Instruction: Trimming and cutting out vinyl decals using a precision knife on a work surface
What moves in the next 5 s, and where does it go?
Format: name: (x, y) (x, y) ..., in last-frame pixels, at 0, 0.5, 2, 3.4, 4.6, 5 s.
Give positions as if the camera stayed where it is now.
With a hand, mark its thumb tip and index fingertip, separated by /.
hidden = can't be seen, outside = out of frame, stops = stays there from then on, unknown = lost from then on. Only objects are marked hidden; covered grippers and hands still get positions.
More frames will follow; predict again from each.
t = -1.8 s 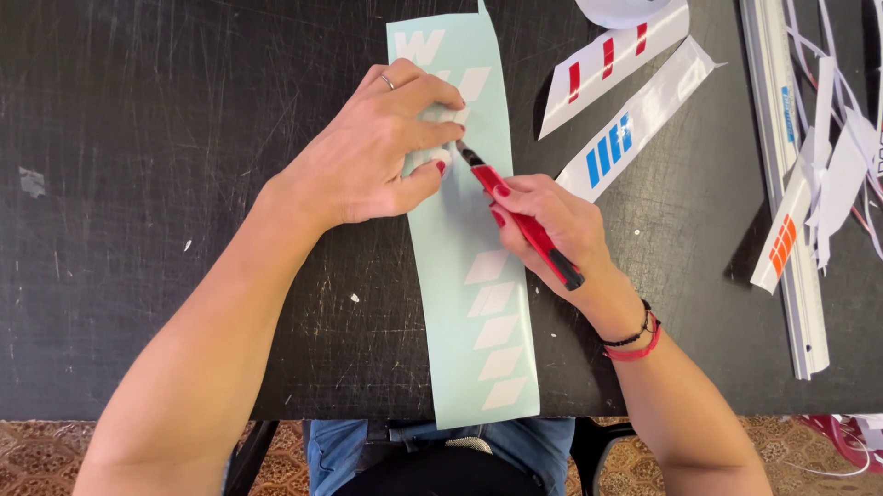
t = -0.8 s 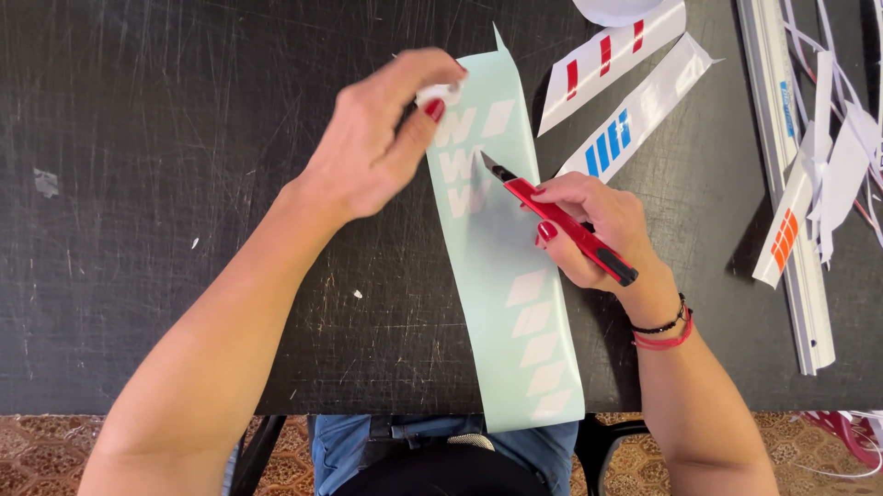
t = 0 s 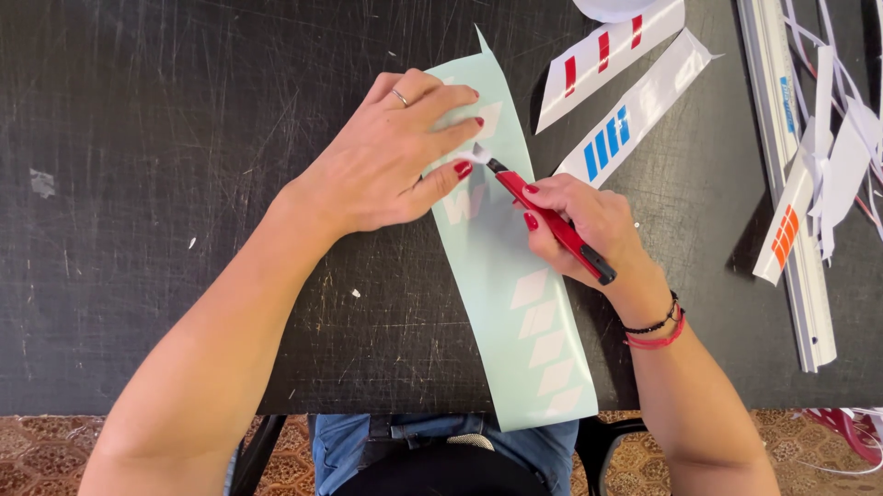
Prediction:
red and black precision knife: (548, 216) (549, 202) (556, 204) (833, 197) outside outside
small wad of white vinyl scraps: (462, 158) (474, 166) (495, 157) hidden hidden hidden
left hand: (471, 170)/(473, 131) (471, 174)/(496, 108) (485, 159)/(512, 91) (522, 198)/(456, 205) (465, 124)/(446, 153) (389, 99)/(420, 88)
right hand: (537, 213)/(533, 201) (540, 201)/(542, 188) (534, 209)/(537, 181) (770, 160)/(798, 169) outside outside

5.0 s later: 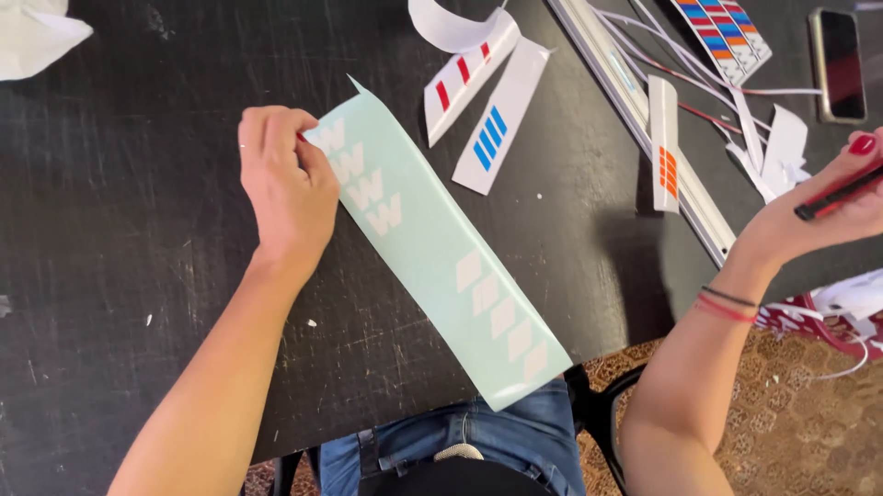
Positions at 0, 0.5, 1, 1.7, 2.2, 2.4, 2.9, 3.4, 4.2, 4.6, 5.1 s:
red and black precision knife: (853, 189) (548, 104) (584, 77) (556, 94) (532, 118) (558, 95) (551, 83) (566, 77) (478, 146) stops
mint backing strip with white W and diamond decals: (430, 248) (424, 233) (391, 235) stops
left hand: (290, 147)/(312, 132) (346, 146)/(294, 87) (336, 149)/(319, 100) (239, 163)/(284, 121) (255, 148)/(299, 136) (258, 148)/(288, 177) (261, 145)/(288, 180) (274, 146)/(293, 178) (269, 151)/(299, 182) stops
right hand: (878, 150)/(845, 149) (547, 106)/(544, 89) (581, 77)/(586, 63) (567, 93)/(556, 91) (544, 115)/(535, 114) (569, 91)/(560, 83) (557, 82)/(555, 74) (557, 89)/(555, 81) (471, 167)/(461, 156) (471, 173)/(461, 165) (481, 164)/(467, 150)

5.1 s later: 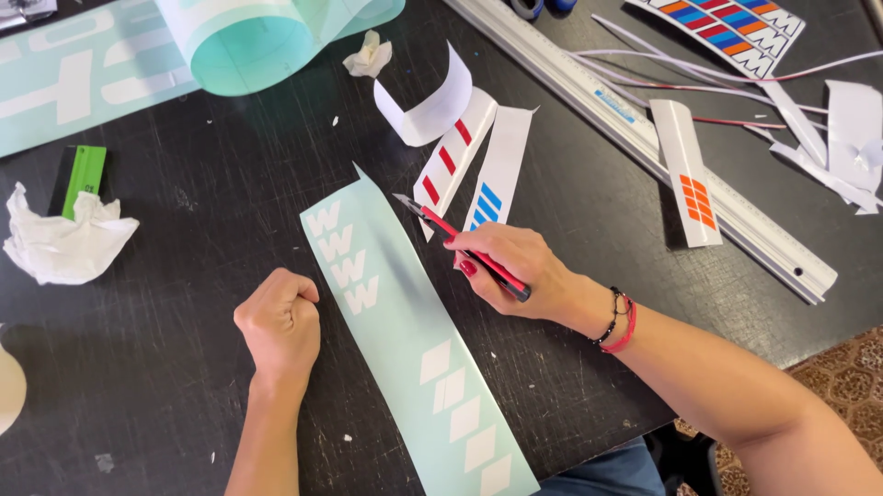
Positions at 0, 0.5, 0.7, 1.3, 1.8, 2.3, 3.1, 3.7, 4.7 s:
red and black precision knife: (465, 248) (479, 223) (482, 218) (487, 214) (490, 209) (492, 237) (483, 237) (550, 171) (530, 179)
left hand: (282, 286)/(312, 309) (286, 305)/(314, 303) (286, 295)/(317, 296) (281, 283)/(309, 275) (275, 276)/(303, 269) (241, 269)/(210, 240) (193, 308)/(172, 252) (226, 299)/(228, 226) (263, 279)/(272, 227)
right hand: (467, 263)/(450, 252) (474, 241)/(467, 233) (469, 246)/(481, 249) (480, 237)/(477, 240) (478, 237)/(477, 236) (489, 273)/(473, 248) (479, 266)/(469, 203) (535, 189)/(552, 120) (516, 203)/(520, 147)

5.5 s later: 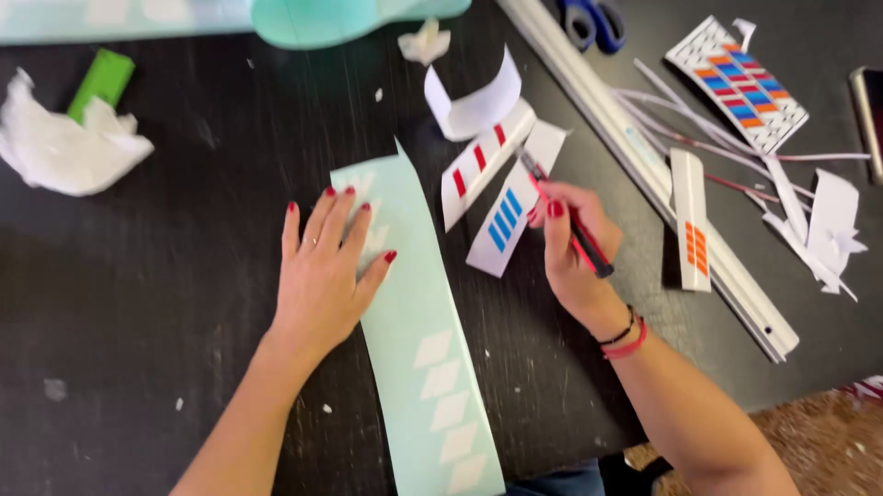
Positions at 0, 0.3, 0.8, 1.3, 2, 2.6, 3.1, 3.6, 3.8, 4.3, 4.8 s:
red and black precision knife: (567, 215) (623, 201) (589, 207) (533, 231) (525, 232) (523, 236) (522, 237) (521, 238) (521, 238) (522, 237) (531, 235)
left hand: (388, 250)/(365, 211) (414, 300)/(377, 232) (425, 306)/(383, 224) (418, 296)/(385, 231) (415, 296)/(383, 229) (415, 297)/(385, 229) (414, 295)/(384, 230) (414, 295)/(386, 230) (413, 294)/(385, 229) (413, 292)/(385, 230) (412, 279)/(388, 233)
right hand: (557, 204)/(544, 188) (615, 190)/(614, 162) (576, 205)/(585, 173) (517, 230)/(522, 202) (513, 234)/(516, 206) (510, 238)/(514, 209) (506, 240)/(513, 211) (505, 240)/(512, 211) (507, 239)/(512, 212) (508, 241)/(511, 210) (518, 235)/(523, 207)

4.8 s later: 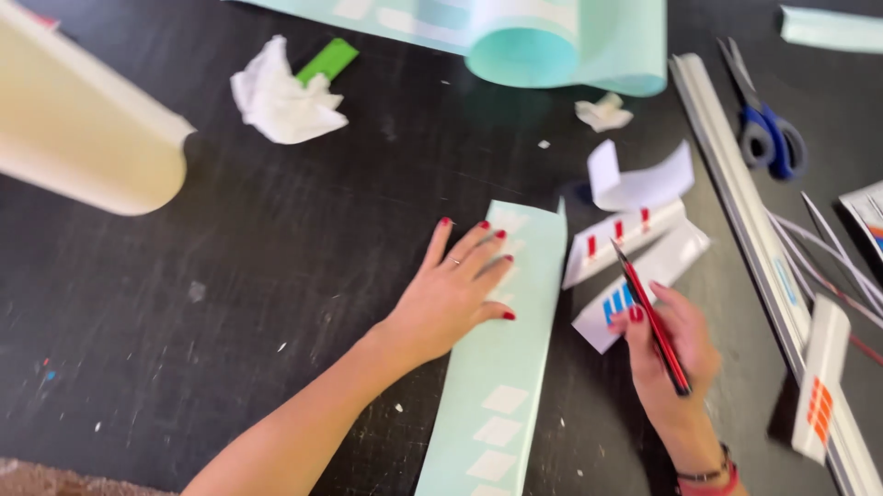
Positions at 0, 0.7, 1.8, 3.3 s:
red and black precision knife: (651, 320) (649, 325) (634, 325) (631, 326)
left hand: (512, 312)/(508, 262) (502, 299)/(502, 242) (476, 265)/(482, 264) (479, 272)/(487, 265)
right hand: (637, 314)/(653, 289) (632, 317)/(648, 291) (618, 322)/(632, 290) (611, 321)/(629, 293)

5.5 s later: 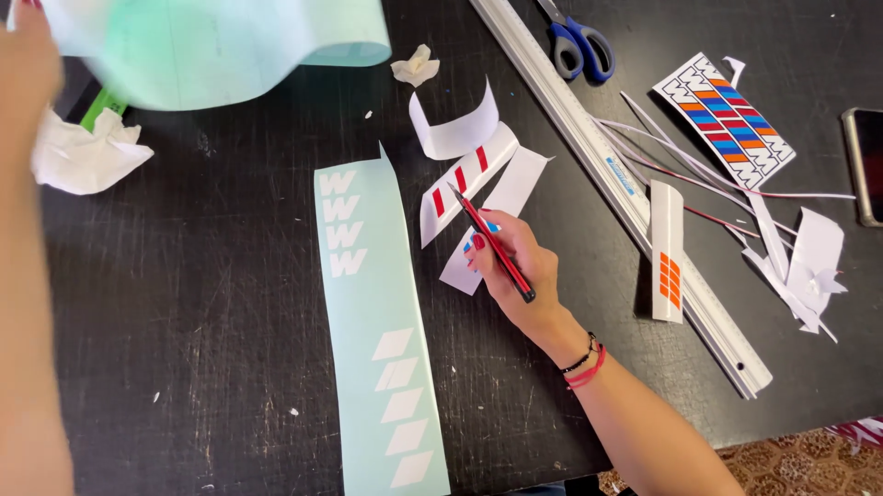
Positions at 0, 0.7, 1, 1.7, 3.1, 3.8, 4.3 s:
red and black precision knife: (493, 244) (548, 221) (541, 216) (576, 210) (571, 201) stops
curled white strip with dark blue stripes: (457, 135) (441, 69) (462, 193) (480, 221) (521, 240) (514, 241) (513, 242)
large rolled mint sheet with white lettering: (200, 44) (260, 51) (260, 51) (260, 51) hidden hidden hidden
left hand: outside/(31, 29) (408, 80)/(415, 79) (429, 194)/(442, 178) (420, 251)/(426, 242) (467, 311)/(465, 280) (463, 308)/(462, 284) (464, 317)/(466, 291)
right hand: (481, 242)/(482, 218) (534, 219)/(526, 193) (521, 221)/(525, 212) (525, 199)/(564, 201) (554, 211)/(556, 197) (548, 207)/(559, 198) (544, 207)/(559, 197)

